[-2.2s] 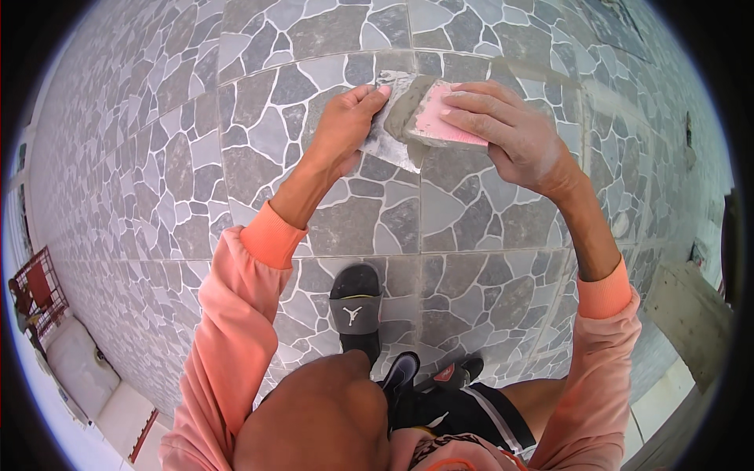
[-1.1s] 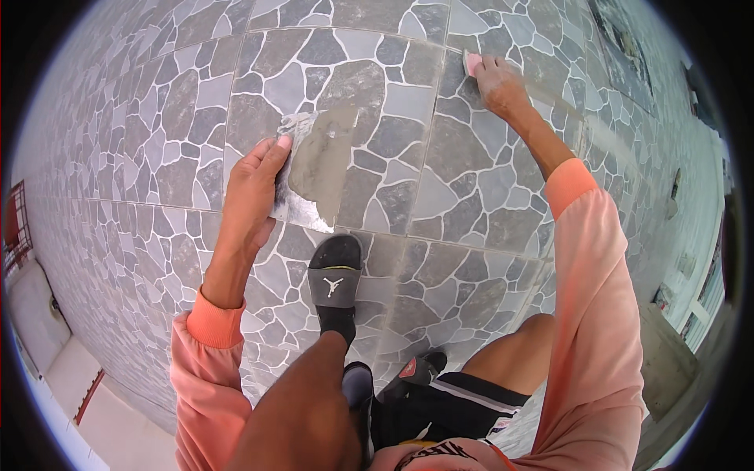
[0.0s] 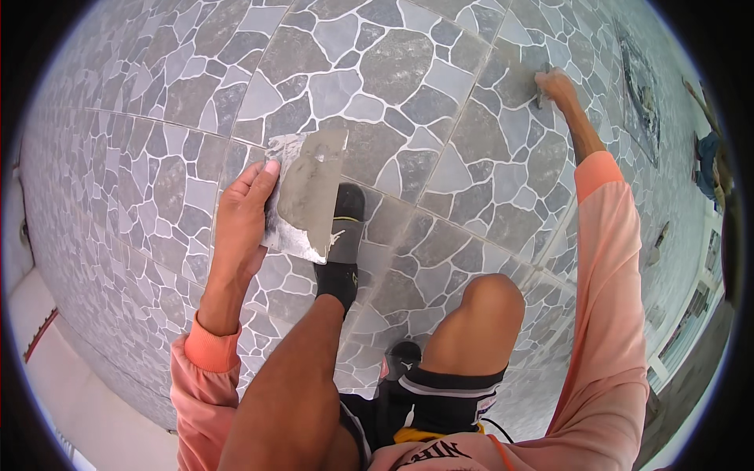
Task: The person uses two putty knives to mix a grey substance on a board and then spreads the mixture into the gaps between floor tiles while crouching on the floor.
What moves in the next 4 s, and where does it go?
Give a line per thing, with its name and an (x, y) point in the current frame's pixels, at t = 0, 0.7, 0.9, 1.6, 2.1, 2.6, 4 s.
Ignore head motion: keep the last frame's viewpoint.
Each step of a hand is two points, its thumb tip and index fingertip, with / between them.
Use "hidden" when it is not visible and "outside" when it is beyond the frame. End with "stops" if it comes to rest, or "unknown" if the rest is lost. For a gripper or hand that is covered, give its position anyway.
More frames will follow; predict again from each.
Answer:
metal putty knife blade: (302, 194) (321, 176) (324, 177) (342, 150) (359, 149) (371, 145) (321, 180)
pink plastic putty scraper: (543, 86) (489, 46) (483, 51) (476, 94) (485, 162) (437, 179) (489, 68)
left hand: (269, 166)/(287, 164) (290, 142)/(309, 146) (292, 141)/(312, 145) (314, 127)/(330, 133) (331, 122)/(348, 127) (341, 113)/(353, 126) (285, 149)/(304, 148)
right hand: (528, 76)/(535, 81) (496, 52)/(492, 45) (491, 54)/(492, 47) (499, 98)/(485, 97) (538, 160)/(472, 141) (453, 239)/(433, 151) (497, 87)/(489, 64)

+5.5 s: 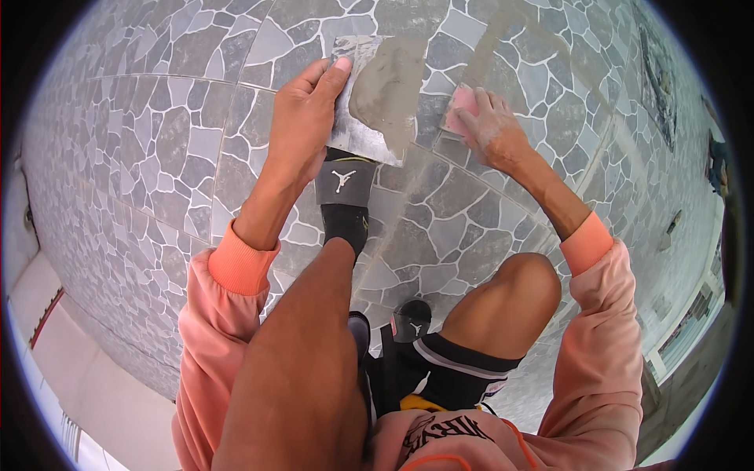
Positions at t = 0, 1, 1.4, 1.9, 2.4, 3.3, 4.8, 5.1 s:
metal putty knife blade: (377, 98) (390, 112) (406, 121) (382, 102) (370, 105) (325, 97) (297, 169) (393, 167)
pink plastic putty scraper: (464, 113) (475, 134) (448, 126) (448, 149) (456, 151) (476, 31) (452, 150) (436, 175)
left hand: (345, 61)/(363, 69) (366, 80)/(375, 94) (396, 87)/(382, 113) (355, 74)/(360, 74) (342, 77)/(354, 81) (298, 66)/(313, 72) (258, 133)/(281, 123) (383, 114)/(389, 133)
right hand: (472, 138)/(464, 112) (487, 170)/(475, 131) (463, 160)/(454, 129) (453, 168)/(451, 149) (466, 154)/(472, 141) (494, 40)/(487, 30) (457, 172)/(455, 161) (453, 184)/(447, 173)

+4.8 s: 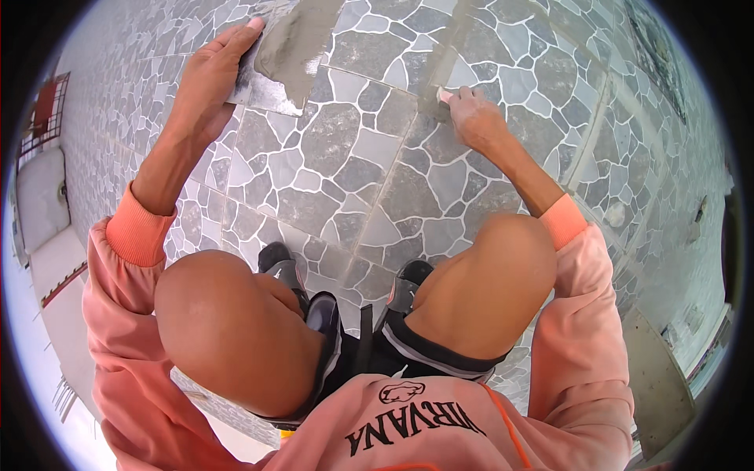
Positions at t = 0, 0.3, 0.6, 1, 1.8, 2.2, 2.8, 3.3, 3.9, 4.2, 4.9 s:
metal putty knife blade: (283, 54) (364, 64) (374, 82) (351, 115) (396, 143) (403, 146) (405, 147) (372, 133) (308, 126) (334, 130) (355, 128)
pink plastic putty scraper: (447, 97) (434, 122) (458, 121) (483, 138) (520, 168) (537, 180) (553, 197) (561, 171) (407, 101) (578, 183) (592, 198)
left hand: (257, 21)/(276, 27) (345, 19)/(356, 37) (353, 50)/(365, 53) (325, 99)/(337, 105) (375, 121)/(388, 126) (382, 124)/(393, 128) (382, 124)/(394, 130) (343, 117)/(358, 116) (275, 119)/(293, 113) (300, 120)/(318, 114) (322, 114)/(340, 113)
right hand: (454, 117)/(451, 108) (451, 128)/(445, 119) (474, 133)/(470, 125) (496, 155)/(492, 145) (528, 184)/(526, 168) (548, 198)/(546, 181) (566, 212)/(564, 197) (552, 172)/(559, 176) (424, 106)/(434, 109) (577, 195)/(577, 183) (582, 200)/(585, 200)

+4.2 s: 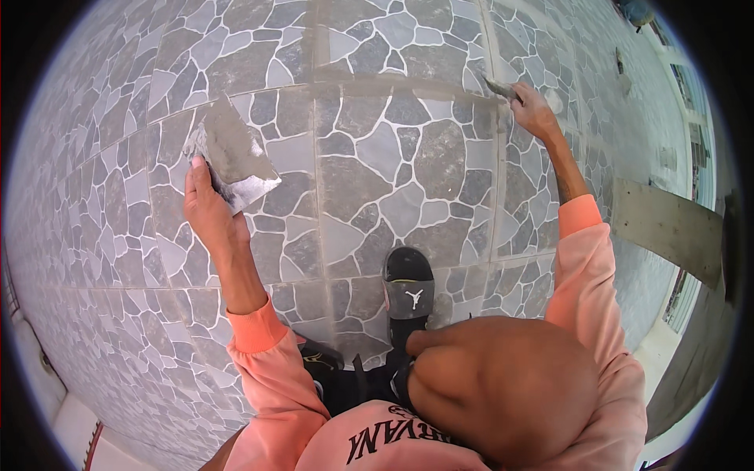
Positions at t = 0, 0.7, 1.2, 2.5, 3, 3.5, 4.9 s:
metal putty knife blade: (232, 157) (251, 141) (255, 135) (201, 180) (244, 170) (257, 175) (275, 165)
pink plastic putty scraper: (500, 88) (519, 96) (436, 80) (303, 119) (353, 140) (325, 138) (337, 119)
left hand: (194, 162)/(210, 149) (211, 143)/(230, 134) (215, 137)/(233, 126) (164, 196)/(179, 187) (211, 175)/(224, 168) (224, 174)/(240, 170) (236, 162)/(250, 160)
right hand: (505, 99)/(498, 89) (512, 104)/(515, 103) (446, 84)/(456, 87) (303, 114)/(301, 115) (366, 148)/(345, 135) (360, 110)/(310, 123) (356, 155)/(336, 108)

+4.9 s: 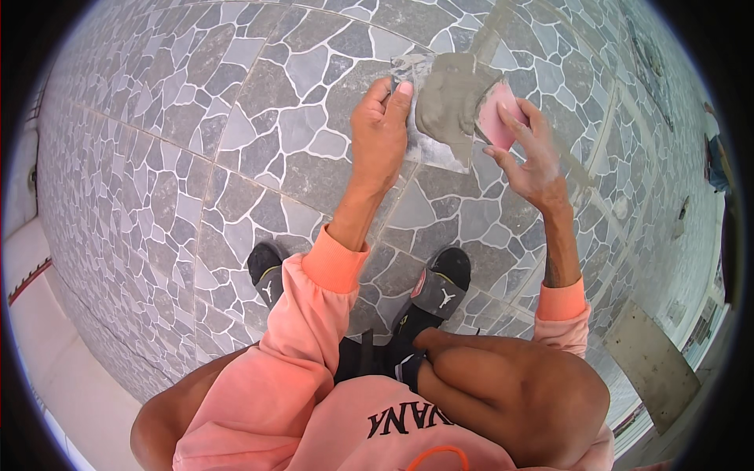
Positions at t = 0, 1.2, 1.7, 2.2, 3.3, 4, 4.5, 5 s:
metal putty knife blade: (436, 112) (446, 111) (435, 108) (403, 98) (380, 89) (385, 91) (379, 92) (390, 111)
pink plastic putty scraper: (498, 115) (499, 135) (508, 126) (500, 125) (449, 122) (444, 154) (430, 171) (434, 123)
left hand: (405, 84)/(415, 92) (413, 89)/(422, 92) (413, 81)/(402, 103) (377, 76)/(371, 98) (351, 68)/(351, 90) (354, 70)/(361, 78) (350, 74)/(355, 84) (372, 85)/(367, 101)
right hand: (492, 152)/(504, 107) (499, 166)/(498, 122) (529, 164)/(515, 117) (514, 154)/(504, 121) (460, 139)/(462, 124) (445, 170)/(440, 143) (434, 190)/(432, 168) (452, 154)/(441, 119)

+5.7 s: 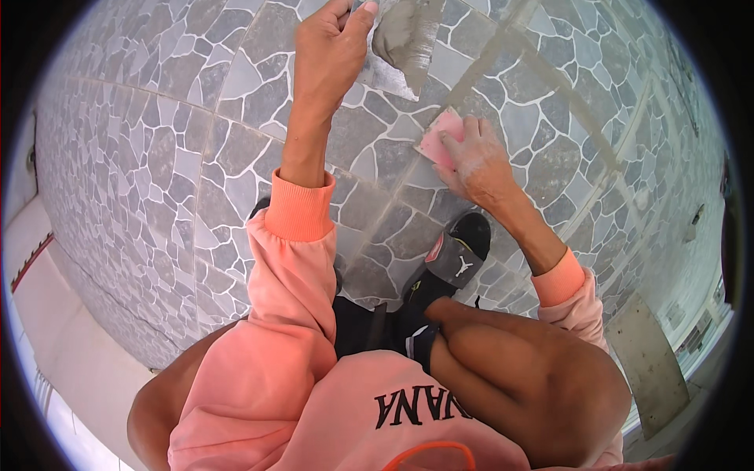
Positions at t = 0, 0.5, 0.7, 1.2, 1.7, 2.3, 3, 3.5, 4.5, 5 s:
metal putty knife blade: (398, 45) (417, 48) (430, 51) (434, 60) (440, 61) (415, 79) (399, 67) (426, 74) (421, 66) (428, 64)
pink plastic putty scraper: (443, 139) (436, 164) (416, 168) (415, 197) (401, 195) (469, 104) (422, 189) (407, 189) (467, 130) (457, 110)
left hand: (366, 9)/(368, 9) (383, 6)/(385, 5) (390, 2)/(392, 0) outside/(405, 3) (393, 1)/(397, 5) (409, 47)/(407, 48) (376, 10)/(380, 18) (402, 14)/(409, 16) (392, 15)/(402, 14) (396, 17)/(404, 14)
right hand: (448, 165)/(453, 144) (433, 180)/(438, 161) (421, 191)/(422, 164) (414, 214)/(418, 191) (408, 214)/(411, 191) (475, 143)/(471, 96) (430, 214)/(427, 182) (412, 206)/(416, 189) (462, 144)/(462, 117) (463, 133)/(465, 113)

